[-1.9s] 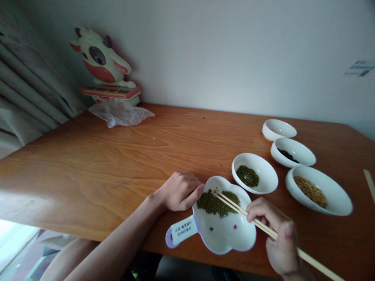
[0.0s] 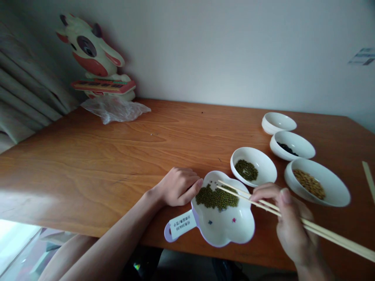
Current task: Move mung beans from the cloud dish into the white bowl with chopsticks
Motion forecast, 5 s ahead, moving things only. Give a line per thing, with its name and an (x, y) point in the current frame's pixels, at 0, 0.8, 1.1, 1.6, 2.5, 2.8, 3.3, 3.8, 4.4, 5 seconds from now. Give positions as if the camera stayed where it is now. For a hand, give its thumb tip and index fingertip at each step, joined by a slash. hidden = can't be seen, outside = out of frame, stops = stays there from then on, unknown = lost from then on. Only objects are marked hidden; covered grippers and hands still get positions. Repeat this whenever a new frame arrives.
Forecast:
pair of wooden chopsticks: (294, 219) (288, 226) (282, 225) (283, 224) (280, 222) (305, 232) (283, 222) (284, 221) (298, 222) (285, 223)
right hand: (280, 195)/(253, 203) (278, 201)/(245, 208) (265, 197)/(242, 207) (274, 198)/(243, 209) (266, 196)/(241, 206) (298, 203)/(257, 211) (277, 198)/(244, 209) (279, 198)/(243, 209) (295, 198)/(252, 208) (266, 196)/(244, 204)

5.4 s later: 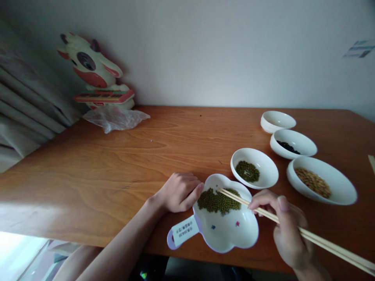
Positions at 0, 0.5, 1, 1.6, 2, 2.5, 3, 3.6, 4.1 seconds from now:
right hand: (281, 200)/(254, 213) (301, 214)/(257, 227) (295, 210)/(256, 225) (298, 209)/(255, 227) (308, 212)/(257, 227) (317, 217)/(259, 227) (307, 217)/(257, 229) (305, 218)/(254, 226) (309, 221)/(255, 228)

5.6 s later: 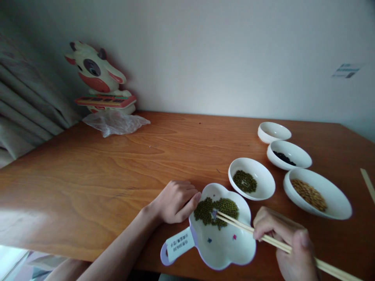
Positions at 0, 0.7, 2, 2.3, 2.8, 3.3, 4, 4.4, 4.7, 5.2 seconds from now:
pair of wooden chopsticks: (289, 250) (293, 249) (297, 253) (297, 254) (309, 257) (343, 240) (303, 252) (296, 250) (297, 250) (326, 251)
right hand: (305, 236)/(259, 246) (311, 235)/(261, 248) (295, 230)/(254, 242) (292, 232)/(252, 244) (318, 233)/(262, 246) outside/(310, 217) (297, 225)/(257, 238) (293, 227)/(253, 238) (291, 224)/(252, 238) outside/(292, 238)

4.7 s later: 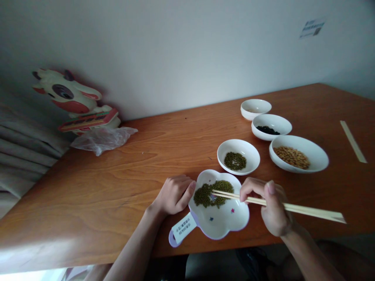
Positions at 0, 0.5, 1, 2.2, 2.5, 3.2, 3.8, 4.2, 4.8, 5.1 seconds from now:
pair of wooden chopsticks: (278, 205) (297, 199) (296, 206) (279, 207) (280, 208) (274, 206) (280, 209) (283, 209) (311, 171) (287, 144)
right hand: (269, 185)/(244, 206) (335, 181)/(272, 197) (294, 181)/(257, 204) (273, 189)/(244, 205) (270, 190)/(244, 206) (266, 187)/(241, 205) (274, 193)/(244, 208) (276, 190)/(244, 207) (327, 146)/(284, 160) (266, 133)/(264, 148)

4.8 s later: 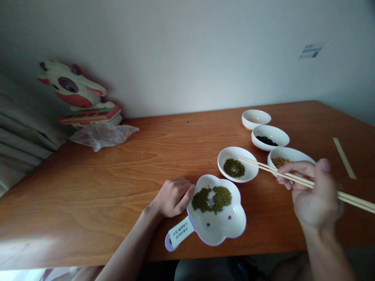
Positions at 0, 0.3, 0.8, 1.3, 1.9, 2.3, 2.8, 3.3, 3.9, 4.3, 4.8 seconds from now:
pair of wooden chopsticks: (307, 183) (288, 156) (267, 186) (249, 172) (257, 174) (248, 176) (245, 177) (245, 178) (247, 177) (259, 171) (256, 171)
left hand: (194, 190)/(188, 200) (194, 190)/(190, 199) (195, 189)/(189, 199) (197, 188)/(190, 199) (198, 189)/(191, 198) (199, 189)/(191, 198) (199, 189)/(193, 199) (200, 190)/(194, 200) (200, 190)/(194, 200) (200, 189)/(194, 200) (194, 217)/(182, 220)
right hand: (323, 161)/(283, 171) (268, 145)/(265, 158) (228, 176)/(237, 191) (214, 171)/(231, 186) (226, 162)/(233, 183) (216, 169)/(228, 186) (212, 168)/(224, 187) (213, 169)/(225, 189) (217, 165)/(227, 191) (226, 162)/(234, 184) (223, 164)/(232, 178)

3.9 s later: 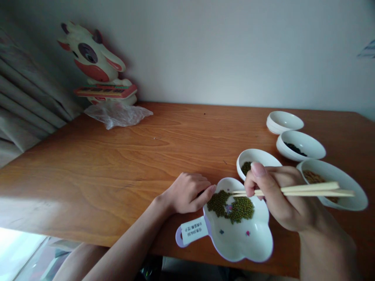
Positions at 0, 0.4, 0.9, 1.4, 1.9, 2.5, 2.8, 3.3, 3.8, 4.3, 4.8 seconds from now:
pair of wooden chopsticks: (292, 191) (311, 188) (303, 185) (314, 193) (317, 191) (328, 199) (322, 199) (319, 202) (315, 204) (314, 198) (308, 197)
cloud-shaped dish with purple handle: (237, 221) (236, 220) (236, 220) (226, 222) (226, 207) (231, 212) stops
left hand: (214, 191)/(205, 199) (215, 190)/(205, 199) (207, 220)/(191, 218) (196, 193)/(185, 190) (201, 167)/(199, 165) (202, 169)/(193, 172) stops
right hand: (251, 168)/(255, 200) (263, 167)/(264, 194) (256, 169)/(262, 186) (264, 174)/(270, 192) (271, 167)/(264, 191) (280, 176)/(272, 197) (274, 174)/(270, 201) (272, 178)/(269, 202) (269, 180)/(264, 200) (270, 173)/(268, 204) (252, 183)/(265, 195)

